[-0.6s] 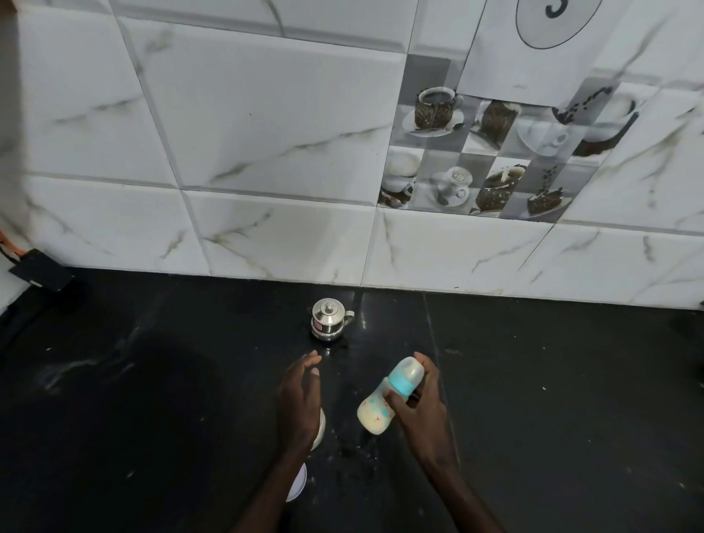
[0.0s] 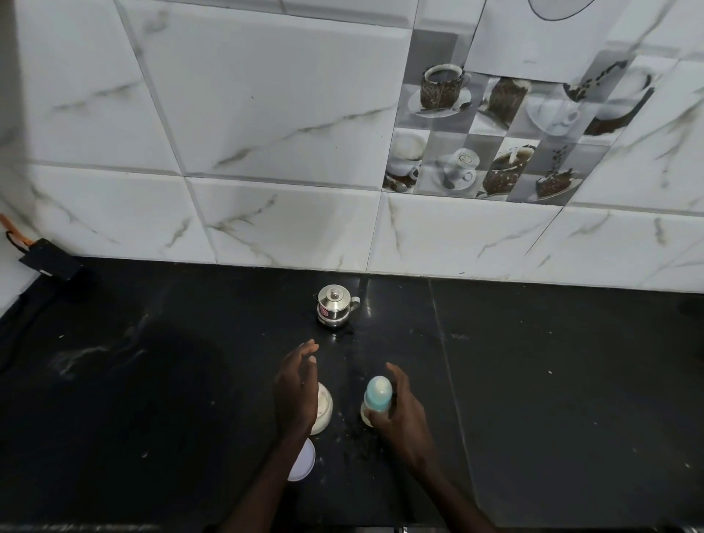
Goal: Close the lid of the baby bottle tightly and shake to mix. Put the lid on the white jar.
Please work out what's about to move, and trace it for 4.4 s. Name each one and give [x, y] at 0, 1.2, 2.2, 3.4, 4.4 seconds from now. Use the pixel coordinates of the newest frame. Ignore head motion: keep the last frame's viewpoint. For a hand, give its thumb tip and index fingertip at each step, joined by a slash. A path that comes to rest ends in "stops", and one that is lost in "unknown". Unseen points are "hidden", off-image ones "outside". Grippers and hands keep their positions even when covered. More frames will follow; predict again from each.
baby bottle with teal collar: [376, 402] [371, 408] [371, 387] [349, 325] [349, 325]
round white jar lid: [301, 459] [301, 459] [301, 459] [301, 459] [269, 402]
left hand: [309, 360]/[315, 345] [305, 370]/[314, 355] [300, 377]/[309, 363] [271, 428]/[264, 386] [296, 413]/[258, 383]
right hand: [366, 413]/[386, 366] [363, 425]/[382, 379] [365, 398]/[379, 357] [350, 343]/[377, 312] [344, 405]/[340, 373]

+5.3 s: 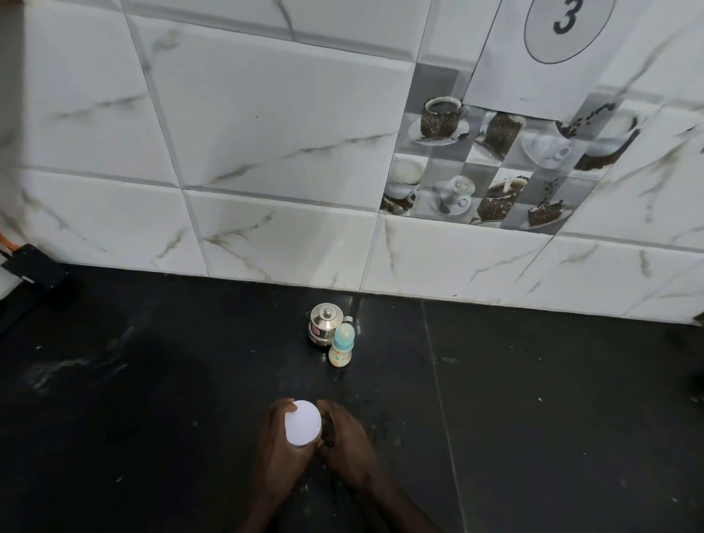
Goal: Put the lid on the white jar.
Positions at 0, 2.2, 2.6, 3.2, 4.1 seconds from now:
white jar of powder: hidden [291, 442] [297, 413] [306, 373] [310, 353]
round white jar lid: [301, 422] [291, 429] [285, 429] [304, 360] [309, 340]
left hand: [323, 446]/[298, 411] [321, 453]/[290, 407] [306, 433]/[292, 404] [325, 384]/[297, 349] [323, 366]/[299, 329]
right hand: [316, 443]/[317, 404] [306, 443]/[293, 402] [299, 434]/[299, 418] [331, 424]/[346, 392] [337, 426]/[351, 391]

